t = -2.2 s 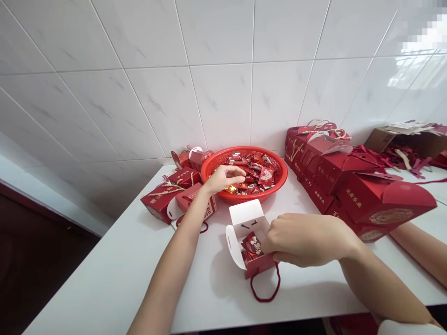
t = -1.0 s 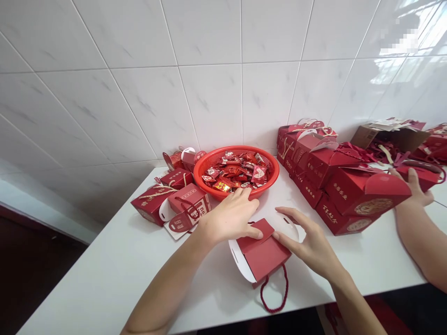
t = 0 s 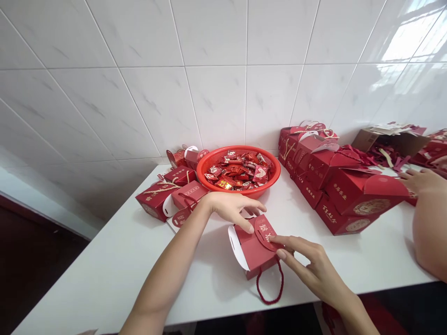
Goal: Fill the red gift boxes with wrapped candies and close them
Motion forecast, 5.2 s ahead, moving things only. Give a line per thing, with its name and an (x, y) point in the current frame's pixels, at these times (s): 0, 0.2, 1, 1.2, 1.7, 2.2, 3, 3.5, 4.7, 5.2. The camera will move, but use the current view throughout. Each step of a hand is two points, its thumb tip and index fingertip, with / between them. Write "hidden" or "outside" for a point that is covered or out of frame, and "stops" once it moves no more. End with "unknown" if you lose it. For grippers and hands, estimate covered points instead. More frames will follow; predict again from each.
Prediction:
red gift box with red cord handles: (256, 246) (257, 241) (259, 239) (260, 239) (271, 229) (278, 228) (290, 222) (419, 103) hidden hidden
left hand: (255, 233)/(266, 211) (261, 226)/(260, 212) (262, 233)/(257, 215) (264, 231)/(256, 212) (271, 218)/(264, 196) (266, 202)/(268, 197) (274, 210)/(272, 203) (248, 178)/(246, 177) (248, 186)/(248, 186) (196, 180)/(197, 176)
right hand: (278, 250)/(268, 240) (277, 247)/(268, 234) (287, 259)/(276, 228) (312, 247)/(297, 223) (304, 215)/(299, 204) (284, 212)/(281, 204) (297, 192)/(292, 198) outside (346, 119)/(351, 124) (248, 270)/(238, 269)

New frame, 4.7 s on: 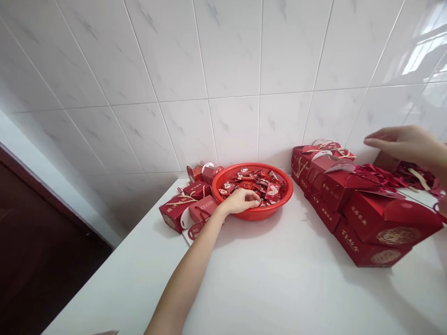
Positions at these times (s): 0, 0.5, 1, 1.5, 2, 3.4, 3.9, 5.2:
red gift box with red cord handles: (200, 215) (200, 215) (213, 232) (216, 247) (259, 249) (265, 251) (264, 242) (257, 226)
left hand: (261, 204)/(261, 203) (213, 195)/(213, 191) (211, 212)/(213, 206) (222, 215)/(214, 210) (252, 234)/(256, 230) (248, 227)/(271, 227) (243, 255)/(252, 224) (248, 212)/(252, 202)
right hand: (359, 141)/(366, 146) (259, 288)/(250, 286) (206, 260)/(214, 244) (240, 242)/(233, 241) (271, 221)/(271, 224) (281, 257)/(272, 218) (282, 253)/(277, 224) (257, 196)/(254, 192)

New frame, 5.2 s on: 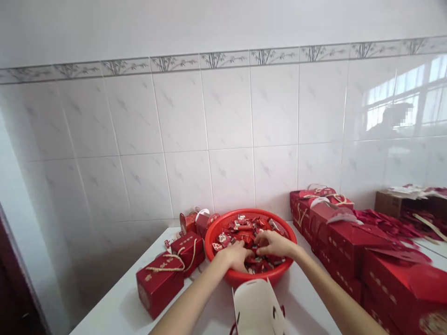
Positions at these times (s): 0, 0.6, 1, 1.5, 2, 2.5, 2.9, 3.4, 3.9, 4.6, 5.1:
handful of red wrapped candies: hidden hidden (256, 241) (257, 230) (255, 230) (260, 229) (269, 225) (270, 224) (268, 226) stops
left hand: (250, 277)/(254, 259) (251, 276)/(252, 269) (254, 248)/(253, 243) (254, 237)/(253, 229) (252, 232)/(252, 226) (255, 239)/(257, 228) (260, 276)/(267, 281) (254, 274)/(257, 265) (263, 274)/(260, 272) (254, 275)/(255, 279) (258, 238)/(260, 235)
right hand: (260, 252)/(256, 247) (267, 276)/(260, 264) (260, 253)/(260, 249) (261, 232)/(260, 220) (260, 232)/(260, 227) (260, 228)/(265, 226) (264, 222)/(271, 224) (265, 224)/(271, 223) (265, 225)/(264, 219) stops

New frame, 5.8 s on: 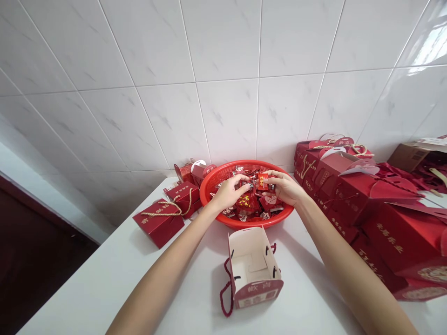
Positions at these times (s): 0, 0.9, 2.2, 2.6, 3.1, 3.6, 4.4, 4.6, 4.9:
left hand: (250, 185)/(250, 181) (254, 223)/(263, 216) (247, 187)/(247, 187) (246, 186)/(246, 185) (241, 186)/(245, 181) (269, 220)/(277, 222) (253, 181)/(256, 182) stops

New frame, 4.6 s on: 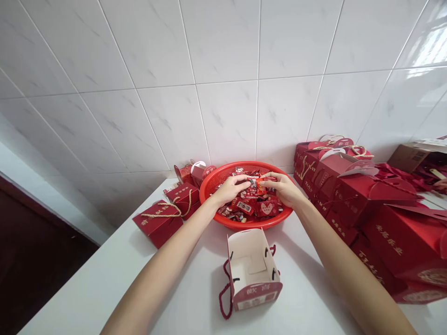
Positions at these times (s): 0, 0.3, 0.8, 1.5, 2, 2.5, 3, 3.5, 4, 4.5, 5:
red gift box with red cord handles: (254, 271) (254, 271) (254, 271) (254, 271) (254, 275) (255, 274) (264, 279) (269, 283) (260, 282) (267, 281) (272, 284)
handful of red wrapped candies: (258, 184) (259, 186) (256, 182) (250, 230) (247, 277) hidden hidden hidden hidden hidden hidden
left hand: (253, 183)/(257, 182) (254, 181)/(256, 181) (253, 182)/(252, 175) (245, 253)/(256, 233) (230, 253)/(237, 250) (250, 264)/(245, 254) (250, 283)/(236, 270) (261, 289)/(254, 288) (241, 291)/(236, 271) (258, 299)/(259, 260) (242, 298)/(269, 263)
right hand: (258, 182)/(262, 180) (256, 185)/(260, 181) (256, 180)/(262, 178) (258, 236)/(252, 236) (258, 243)/(248, 245) (266, 313)/(258, 293) (271, 278)/(272, 270) (279, 303)/(289, 269) (291, 295)/(287, 269) (291, 305)/(277, 293) (288, 297)/(274, 291)

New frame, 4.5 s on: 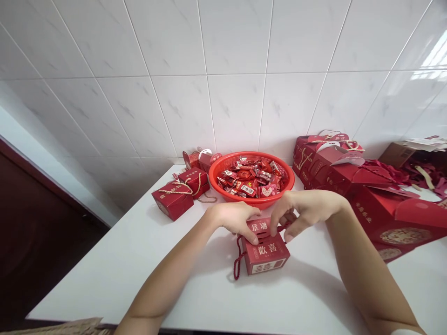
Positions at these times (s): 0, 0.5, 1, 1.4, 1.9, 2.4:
red gift box with red cord handles: (264, 246) (268, 248) (265, 231) (274, 214) outside hidden
left hand: (258, 247)/(259, 226) (247, 245)/(267, 226) (261, 197)/(267, 176) (268, 193)/(276, 172) (258, 178)/(256, 172) (256, 189)/(253, 185)
right hand: (284, 243)/(274, 240) (281, 246)/(271, 244) (276, 194)/(273, 196) (287, 168)/(293, 180) outside (369, 141)/(380, 149)

